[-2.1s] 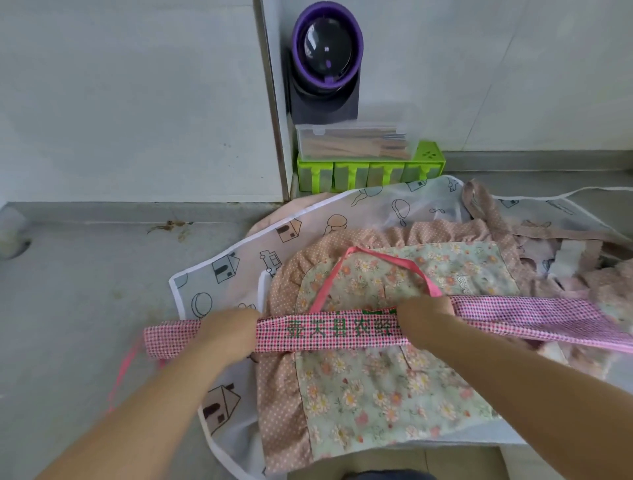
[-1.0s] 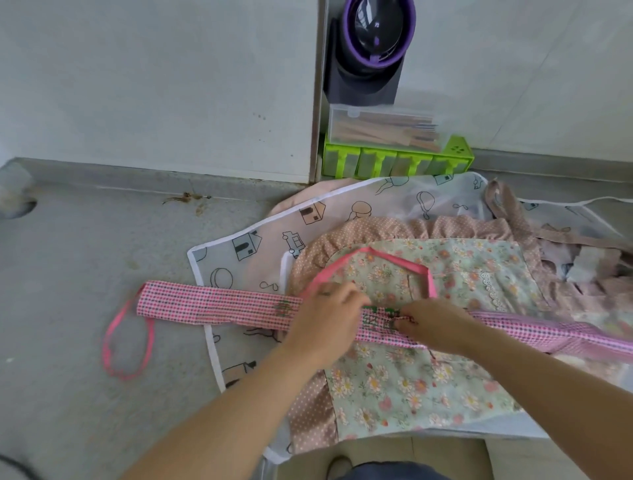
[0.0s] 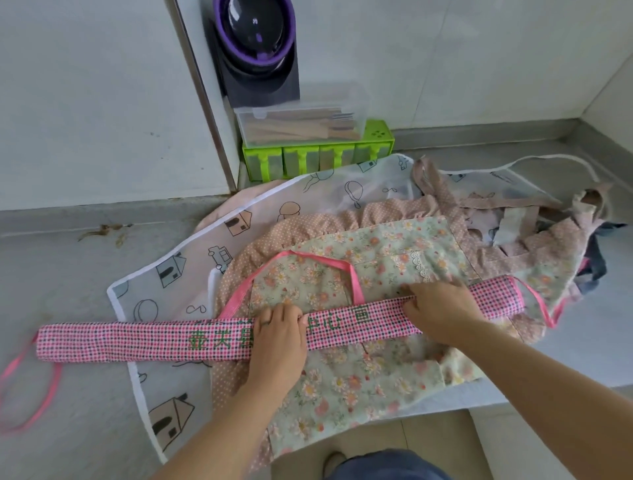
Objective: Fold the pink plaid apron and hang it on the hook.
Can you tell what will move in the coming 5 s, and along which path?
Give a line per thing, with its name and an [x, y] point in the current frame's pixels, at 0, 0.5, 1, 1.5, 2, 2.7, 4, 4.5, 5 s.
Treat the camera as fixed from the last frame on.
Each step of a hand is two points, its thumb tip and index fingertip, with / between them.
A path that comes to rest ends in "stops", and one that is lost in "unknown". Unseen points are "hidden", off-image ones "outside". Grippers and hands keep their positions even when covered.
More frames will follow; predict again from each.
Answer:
pink plaid apron: [312, 330] [313, 326] [321, 327] [315, 331] [295, 185] outside hidden outside outside
left hand: [302, 317]/[299, 327] [309, 307]/[301, 309] [320, 311]/[304, 308] [317, 301]/[308, 315] [286, 118]/[299, 130] unknown
right hand: [408, 294]/[407, 306] [417, 288]/[428, 298] [398, 279]/[406, 285] [321, 309]/[323, 311] [310, 174]/[313, 198] unknown

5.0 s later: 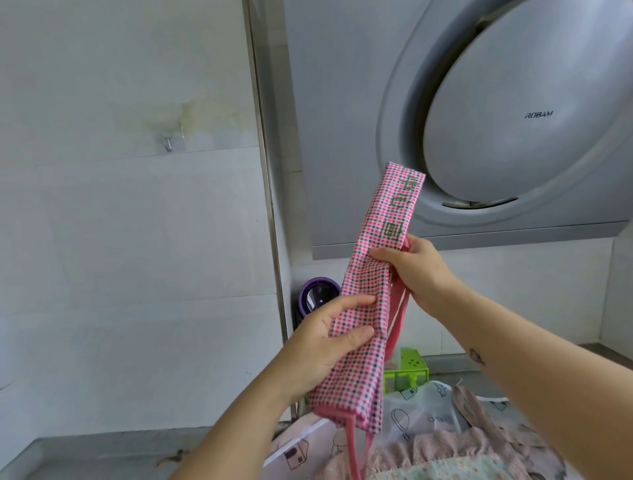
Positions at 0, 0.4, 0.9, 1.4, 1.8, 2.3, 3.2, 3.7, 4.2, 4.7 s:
pink plaid apron: [371, 287] [379, 293] [353, 336] [364, 335] [365, 324] [333, 311] [293, 273] [299, 256] [340, 283] [358, 285]
left hand: [375, 326]/[380, 297] [370, 344]/[381, 317] [324, 303]/[366, 335] [360, 340]/[375, 341] [359, 336]/[374, 334] [330, 317]/[342, 312] [296, 276]/[307, 279] [299, 257]/[307, 263] [337, 297]/[349, 285] [346, 307]/[373, 305]
right hand: [371, 252]/[369, 250] [384, 262]/[377, 255] [381, 285]/[353, 269] [385, 277]/[364, 270] [378, 267]/[369, 256] [378, 282]/[376, 274] [339, 294]/[346, 297] [320, 327]/[316, 352] [350, 252]/[375, 256] [355, 238]/[360, 245]

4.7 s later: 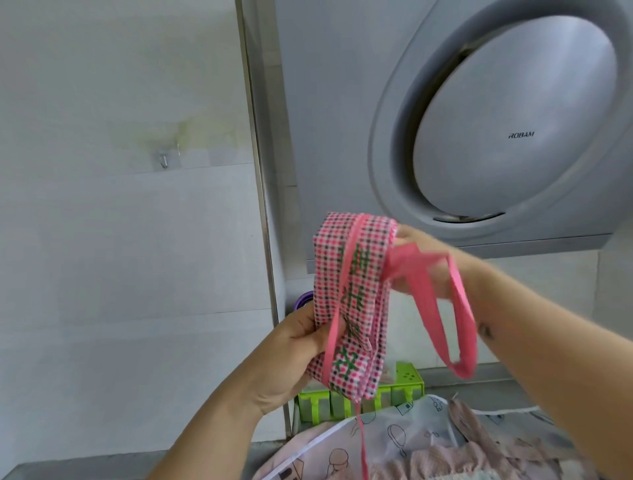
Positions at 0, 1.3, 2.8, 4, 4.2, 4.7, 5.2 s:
pink plaid apron: [351, 302] [339, 341] [310, 317] [340, 400] [356, 401] [309, 340] [323, 351]
left hand: [340, 324]/[367, 321] [331, 347]/[344, 344] [310, 314]/[306, 291] [345, 401]/[336, 398] [351, 399]/[351, 375] [313, 330]/[297, 317] [322, 342]/[309, 321]
right hand: [348, 256]/[354, 262] [363, 251]/[353, 298] [343, 385]/[328, 374] [342, 339]/[339, 343] [346, 341]/[345, 350] [332, 355]/[330, 377] [336, 358]/[351, 367]

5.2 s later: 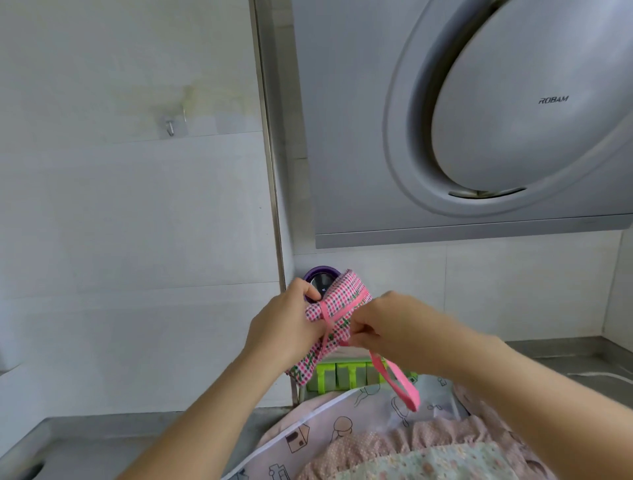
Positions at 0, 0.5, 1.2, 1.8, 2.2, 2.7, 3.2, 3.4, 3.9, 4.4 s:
pink plaid apron: [331, 322] [361, 366] [374, 355] [349, 297] [342, 302] [343, 304] [344, 306] [340, 306] [344, 310] [342, 304]
left hand: [330, 313]/[318, 293] [348, 348]/[355, 323] [349, 338]/[347, 338] [314, 290]/[316, 266] [360, 298]/[348, 261] [348, 312]/[350, 281] [354, 313]/[350, 280] [346, 315]/[347, 282] [351, 315]/[353, 283] [354, 310]/[356, 276]
right hand: [345, 329]/[360, 338] [336, 333]/[350, 328] [355, 346]/[354, 345] [346, 286]/[345, 284] [339, 284]/[339, 290] [365, 278]/[360, 289] [355, 279]/[349, 282] [354, 289]/[340, 280] [355, 294]/[350, 303] [353, 295]/[352, 294]

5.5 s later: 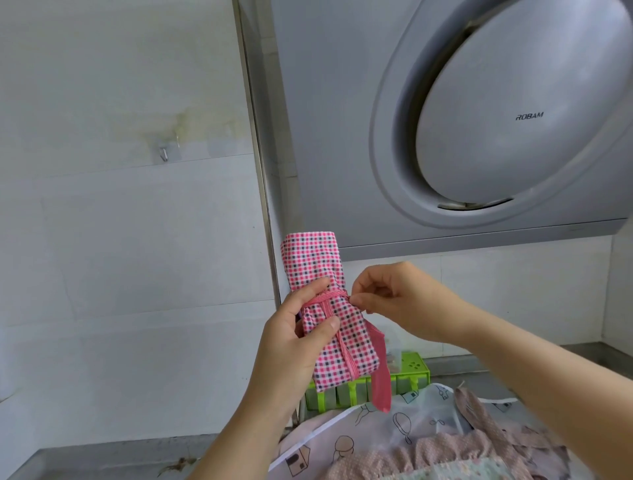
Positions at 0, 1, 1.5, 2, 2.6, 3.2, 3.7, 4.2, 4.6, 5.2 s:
pink plaid apron: [328, 309] [484, 349] outside outside outside outside outside outside outside outside
left hand: [336, 313]/[335, 281] [470, 322]/[464, 298] [628, 318]/[622, 296] outside outside outside outside outside outside outside
right hand: [346, 297]/[351, 306] [480, 338]/[466, 330] outside/[612, 292] outside outside outside outside outside outside outside

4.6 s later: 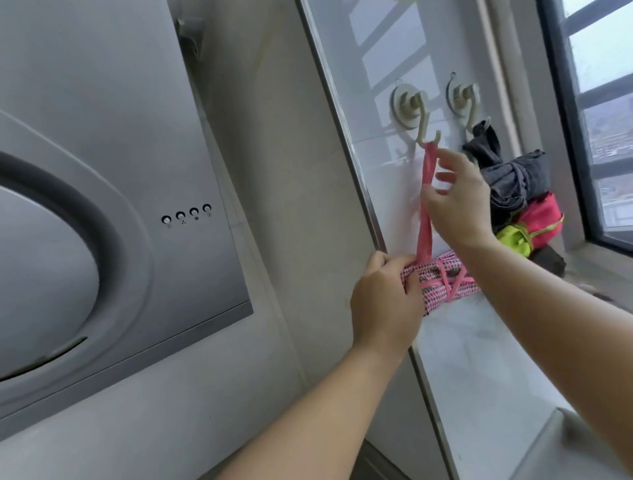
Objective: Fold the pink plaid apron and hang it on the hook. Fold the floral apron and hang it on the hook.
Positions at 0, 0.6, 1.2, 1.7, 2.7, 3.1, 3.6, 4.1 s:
pink plaid apron: [441, 281] [432, 291] [446, 273] [443, 285] hidden hidden hidden hidden
left hand: [412, 267]/[421, 252] [415, 274]/[420, 259] [439, 296]/[432, 272] [427, 336]/[421, 283] outside outside outside outside
right hand: [427, 183]/[432, 150] [429, 253]/[425, 258] [443, 263]/[456, 244] [438, 283]/[452, 252] outside outside outside outside

